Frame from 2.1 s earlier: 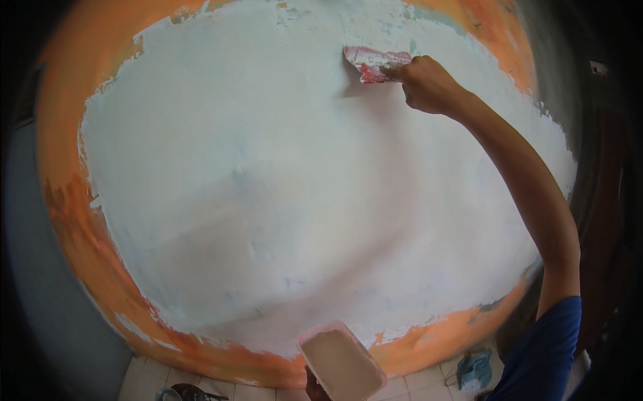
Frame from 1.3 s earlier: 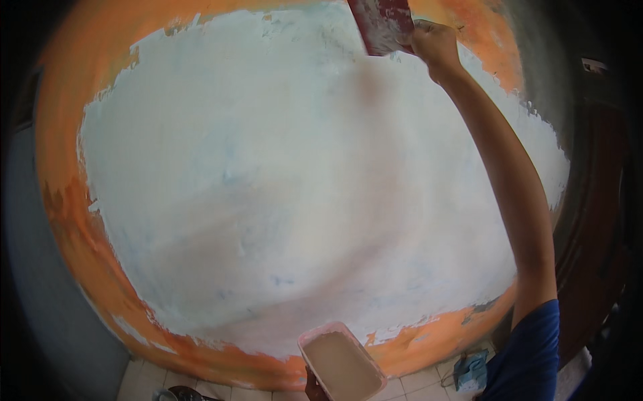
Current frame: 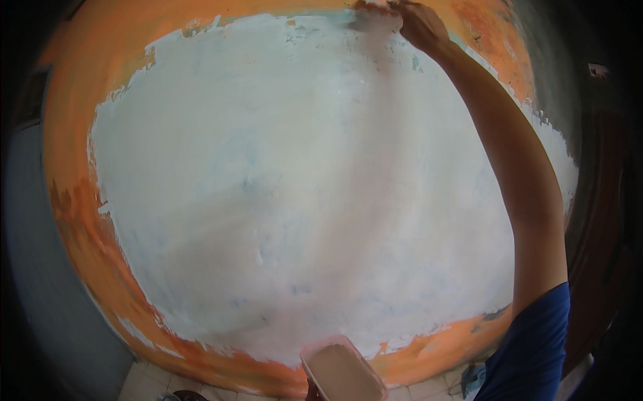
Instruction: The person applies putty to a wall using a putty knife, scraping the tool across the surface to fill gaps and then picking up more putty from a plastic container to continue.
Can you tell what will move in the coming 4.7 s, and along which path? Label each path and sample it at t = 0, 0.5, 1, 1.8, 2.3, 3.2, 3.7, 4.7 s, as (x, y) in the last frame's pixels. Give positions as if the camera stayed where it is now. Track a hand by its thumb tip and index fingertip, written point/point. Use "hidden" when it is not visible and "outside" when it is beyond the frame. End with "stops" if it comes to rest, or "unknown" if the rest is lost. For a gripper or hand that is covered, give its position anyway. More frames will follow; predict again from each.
red putty knife: (376, 9) (387, 63) (389, 113) (376, 385) (362, 395) (376, 380) (367, 384) (368, 393)
pink plastic putty container: hidden hidden (350, 373) (368, 398) outside (347, 399) (338, 398) outside
right hand: (405, 20)/(392, 7) (432, 76)/(402, 58) (426, 127)/(400, 113) (392, 385)/(392, 380) (368, 398)/(369, 395) (383, 389)/(385, 384) (376, 390)/(375, 383) (378, 396)/(379, 392)

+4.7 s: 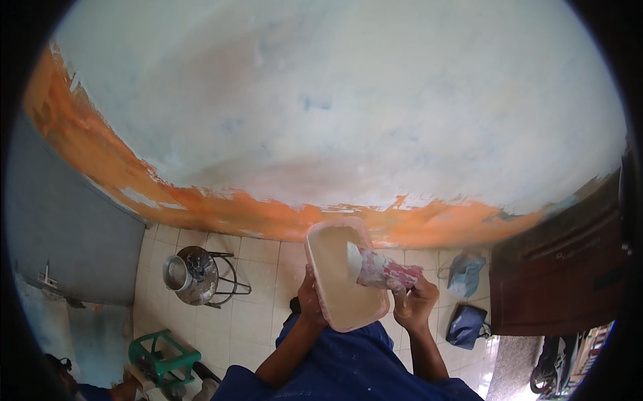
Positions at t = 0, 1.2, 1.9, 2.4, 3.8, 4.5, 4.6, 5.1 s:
red putty knife: (382, 271) (378, 237) (390, 228) (376, 229) (380, 212) (368, 211) (367, 214) (384, 197)
pink plastic putty container: (347, 275) (339, 260) (333, 252) (334, 251) (320, 257) stops
left hand: (306, 266)/(329, 253) (300, 256)/(322, 244) (290, 246)/(319, 233) (291, 246)/(318, 233) (278, 245)/(321, 232) (281, 243)/(311, 228) unknown
right hand: (392, 279)/(394, 273) (396, 259)/(389, 252) (402, 251)/(405, 239) (395, 248)/(392, 233) (400, 231)/(391, 212) (397, 217)/(387, 209) (396, 219)/(386, 212) (413, 214)/(400, 192)

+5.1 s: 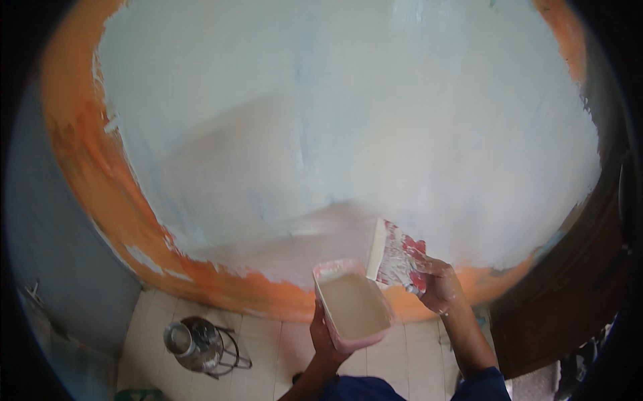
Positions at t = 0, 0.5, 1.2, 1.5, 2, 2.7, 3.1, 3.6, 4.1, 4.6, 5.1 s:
red putty knife: (397, 257) outside outside outside outside outside outside outside (391, 34) (424, 13) outside
pink plastic putty container: (353, 305) (356, 308) (290, 291) (301, 287) (304, 286) (317, 293) (326, 297) (324, 300) (323, 302) (332, 303) (348, 299)
left hand: (321, 298)/(352, 285) (318, 301)/(355, 282) (257, 293)/(283, 273) (263, 287)/(292, 268) (270, 287)/(297, 270) unknown
right hand: (418, 264)/(406, 252) outside outside outside outside outside outside outside (426, 47)/(414, 37) (454, 40)/(439, 25) (465, 16)/(459, 10)

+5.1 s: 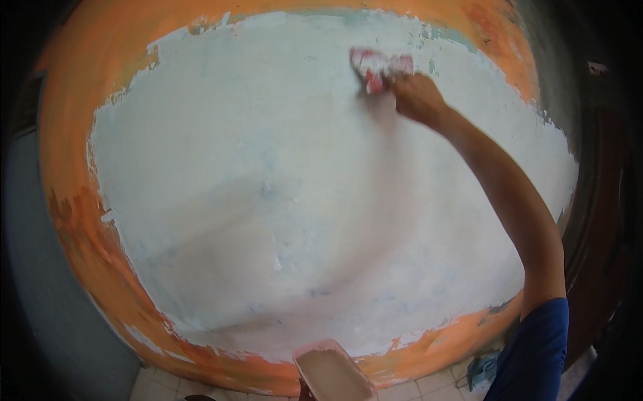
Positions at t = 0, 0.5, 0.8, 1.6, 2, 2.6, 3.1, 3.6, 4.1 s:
red putty knife: (379, 67) (368, 20) (352, 189) (307, 159) (300, 27) (285, 35) (282, 70) (310, 221) (313, 153)
pink plastic putty container: (333, 373) (338, 372) (330, 377) (312, 377) (304, 379) (306, 383) (292, 380) (299, 380) (305, 380)
left hand: (301, 379)/(324, 362) (303, 377)/(327, 362) (300, 383)/(324, 368) (281, 381)/(303, 365) (272, 383)/(294, 368) (274, 387)/(295, 375) (260, 383)/(281, 366) unknown
right hand: (402, 94)/(396, 89) (391, 48)/(379, 40) (374, 208)/(368, 198) (319, 187)/(315, 177) (325, 53)/(323, 52) (310, 64)/(308, 65) (321, 87)/(308, 79) (331, 236)/(325, 218) (321, 188)/(321, 163)

